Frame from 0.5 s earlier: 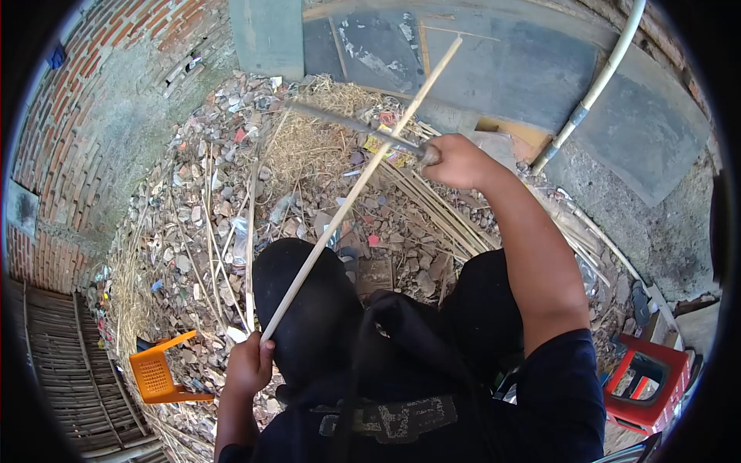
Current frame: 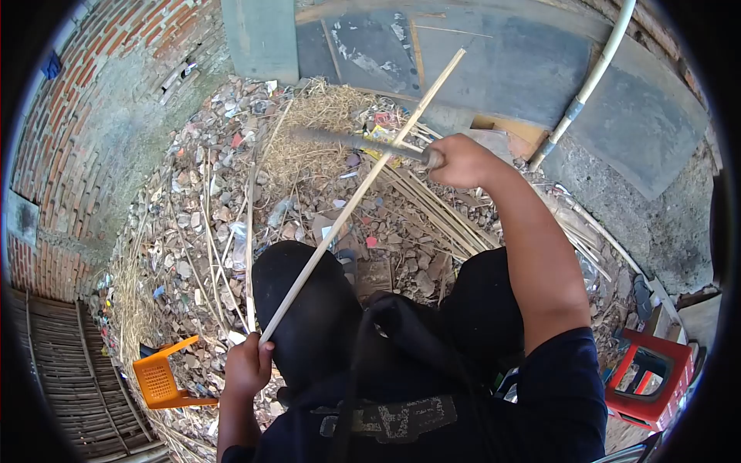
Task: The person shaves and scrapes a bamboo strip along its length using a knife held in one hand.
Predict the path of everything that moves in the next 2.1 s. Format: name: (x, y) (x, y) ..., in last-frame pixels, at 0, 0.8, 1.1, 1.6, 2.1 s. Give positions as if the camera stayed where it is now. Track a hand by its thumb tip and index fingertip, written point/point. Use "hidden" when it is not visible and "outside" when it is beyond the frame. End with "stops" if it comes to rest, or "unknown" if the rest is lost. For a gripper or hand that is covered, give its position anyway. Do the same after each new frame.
long bamboo strip: (364, 188) (370, 193) (356, 210) (364, 191) (358, 188)
long machete knife: (368, 144) (387, 124) (415, 110) (355, 152) (336, 179)
left hand: (270, 342)/(260, 347) (261, 349)/(251, 353) (247, 359)/(239, 361) (266, 339)/(260, 348) (263, 334)/(263, 349)
right hand: (437, 172)/(440, 162) (459, 155)/(455, 144) (464, 152)/(463, 143) (433, 174)/(430, 163) (418, 181)/(418, 169)

